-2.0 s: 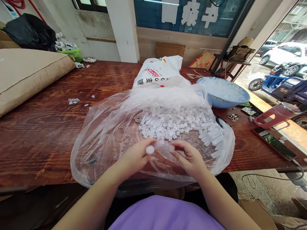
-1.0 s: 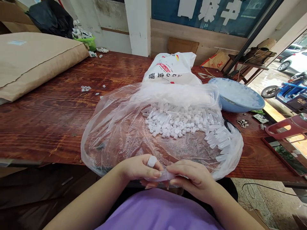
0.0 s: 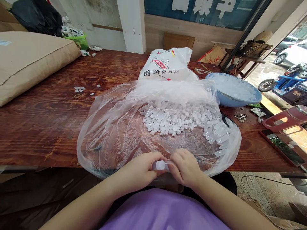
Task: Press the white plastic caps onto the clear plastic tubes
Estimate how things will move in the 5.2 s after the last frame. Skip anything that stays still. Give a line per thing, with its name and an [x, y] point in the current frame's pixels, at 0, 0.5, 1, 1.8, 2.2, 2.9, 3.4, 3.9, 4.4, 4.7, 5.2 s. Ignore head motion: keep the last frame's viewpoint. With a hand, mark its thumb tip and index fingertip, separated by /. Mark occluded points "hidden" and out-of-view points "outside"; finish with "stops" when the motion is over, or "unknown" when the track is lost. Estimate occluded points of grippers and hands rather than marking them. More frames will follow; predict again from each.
bunch of capped plastic tubes: [160, 165] [143, 106] [149, 104] [157, 159] [158, 156] [154, 155] [145, 124] [147, 114] [154, 124] [154, 137] [150, 140]
clear plastic tube: hidden hidden hidden [169, 166] [169, 165] [165, 158] hidden hidden hidden hidden hidden
left hand: [164, 171]/[166, 171] [149, 111]/[144, 111] [150, 110]/[148, 107] [166, 172]/[160, 172] [166, 168]/[160, 173] [160, 165]/[157, 166] [144, 128]/[143, 127] [144, 116]/[146, 116] [169, 130]/[165, 129] [172, 138]/[168, 139] [168, 140]/[163, 139]
right hand: [167, 160]/[169, 170] [181, 133]/[181, 130] [187, 137]/[184, 135] [176, 170]/[168, 166] [173, 158]/[172, 165] [169, 162]/[165, 156] [170, 142]/[168, 136] [175, 136]/[174, 133] [179, 149]/[177, 142] [180, 152]/[175, 151] [176, 147]/[172, 152]

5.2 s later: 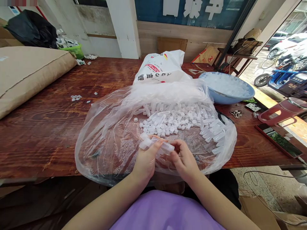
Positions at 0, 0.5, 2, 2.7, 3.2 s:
bunch of capped plastic tubes: [145, 142] [135, 115] [160, 160] [164, 165] [155, 151]
left hand: [163, 141]/[159, 141] [150, 119]/[146, 116] [163, 161]/[168, 159] [163, 154]/[164, 153] [168, 157]/[166, 156]
right hand: [171, 147]/[169, 153] [172, 136]/[171, 137] [174, 159]/[170, 155] [171, 155]/[169, 150] [164, 169]/[168, 142]

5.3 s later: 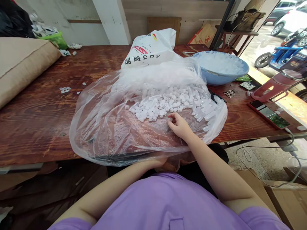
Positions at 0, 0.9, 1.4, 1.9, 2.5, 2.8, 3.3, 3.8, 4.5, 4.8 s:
bunch of capped plastic tubes: hidden hidden hidden [154, 134] [154, 140] [153, 140] [152, 144] [145, 123] [137, 99] [134, 90]
left hand: [171, 158]/[176, 159] [129, 99]/[136, 97] [136, 105]/[133, 104] [155, 138]/[155, 141] [150, 145]/[153, 147] [149, 145]/[152, 146] [148, 147]/[151, 149] [139, 119]/[141, 121] [147, 97]/[146, 97] [142, 94]/[139, 97]
right hand: [168, 122]/[167, 118] [167, 121]/[165, 120] [166, 122]/[165, 119] [162, 132]/[154, 129] [158, 142]/[151, 139] [158, 143]/[151, 133] [152, 140]/[155, 146] [150, 120]/[152, 126] [161, 131]/[161, 135] [161, 129]/[160, 131]

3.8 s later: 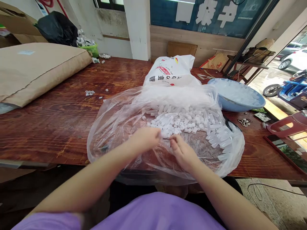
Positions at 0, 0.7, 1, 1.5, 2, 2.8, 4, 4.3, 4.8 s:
bunch of capped plastic tubes: [163, 141] [158, 115] [156, 107] [158, 137] [162, 144] [152, 151] [156, 112] [167, 149] [172, 164]
clear plastic tube: hidden hidden [156, 113] [173, 141] [174, 149] [166, 153] hidden hidden hidden
clear plastic tube: hidden hidden hidden hidden hidden hidden hidden [179, 149] [183, 173]
left hand: [158, 136]/[158, 137] [164, 113]/[162, 112] [162, 111]/[159, 113] [174, 140]/[171, 138] [175, 147]/[169, 144] [166, 154]/[162, 151] [153, 117]/[156, 112] [178, 156]/[177, 156] [179, 180]/[176, 181]
right hand: [170, 140]/[170, 145] [176, 152]/[175, 155] [177, 150]/[176, 151] [179, 149]/[177, 142] [181, 148]/[178, 151] [172, 148]/[174, 158] [184, 138]/[182, 132] [182, 151]/[179, 139] [184, 173]/[187, 176]

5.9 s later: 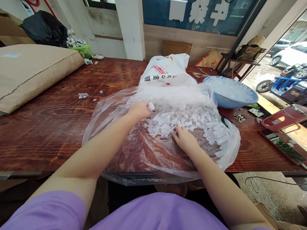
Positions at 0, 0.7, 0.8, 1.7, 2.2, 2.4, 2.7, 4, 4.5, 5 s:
bunch of capped plastic tubes: [151, 107] [159, 109] [161, 116] [153, 139] [153, 143] [152, 146] [145, 144] hidden hidden hidden
clear plastic tube: hidden hidden [168, 131] [171, 148] [172, 149] [171, 152] [166, 148] hidden hidden hidden
left hand: [153, 114]/[150, 110] [161, 119]/[160, 116] [170, 125]/[168, 122] [169, 142]/[165, 141] [168, 143]/[163, 141] [167, 146]/[162, 144] [161, 143]/[154, 143] unknown
right hand: [174, 134]/[173, 131] [182, 141]/[177, 135] [184, 140]/[180, 131] [178, 158]/[172, 151] [177, 148]/[174, 156] [174, 144]/[176, 161] [165, 148]/[169, 156] [176, 134]/[178, 130] [182, 134]/[179, 130] [181, 130]/[180, 126]

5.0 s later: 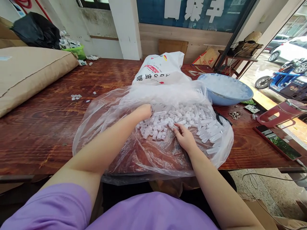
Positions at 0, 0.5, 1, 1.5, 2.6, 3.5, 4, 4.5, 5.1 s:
clear plastic tube with white cap: hidden [156, 151] [161, 160] [160, 159] hidden [155, 152] [155, 155] [143, 117] [143, 135]
clear plastic tube: hidden hidden hidden hidden hidden [165, 153] [159, 149] [155, 141] [149, 131]
left hand: [157, 112]/[155, 109] [157, 136]/[153, 141] [159, 158]/[160, 166] [157, 160]/[159, 160] [159, 123]/[163, 121] [159, 157]/[163, 155] [150, 153]/[155, 151] [139, 115]/[142, 115] [156, 138]/[156, 131]
right hand: [174, 129]/[173, 125] [161, 155]/[157, 146] [161, 162]/[161, 161] [163, 152]/[165, 164] [174, 129]/[173, 127] [164, 155]/[165, 155] [160, 142]/[160, 156] [165, 141]/[162, 140] [169, 148]/[167, 143]

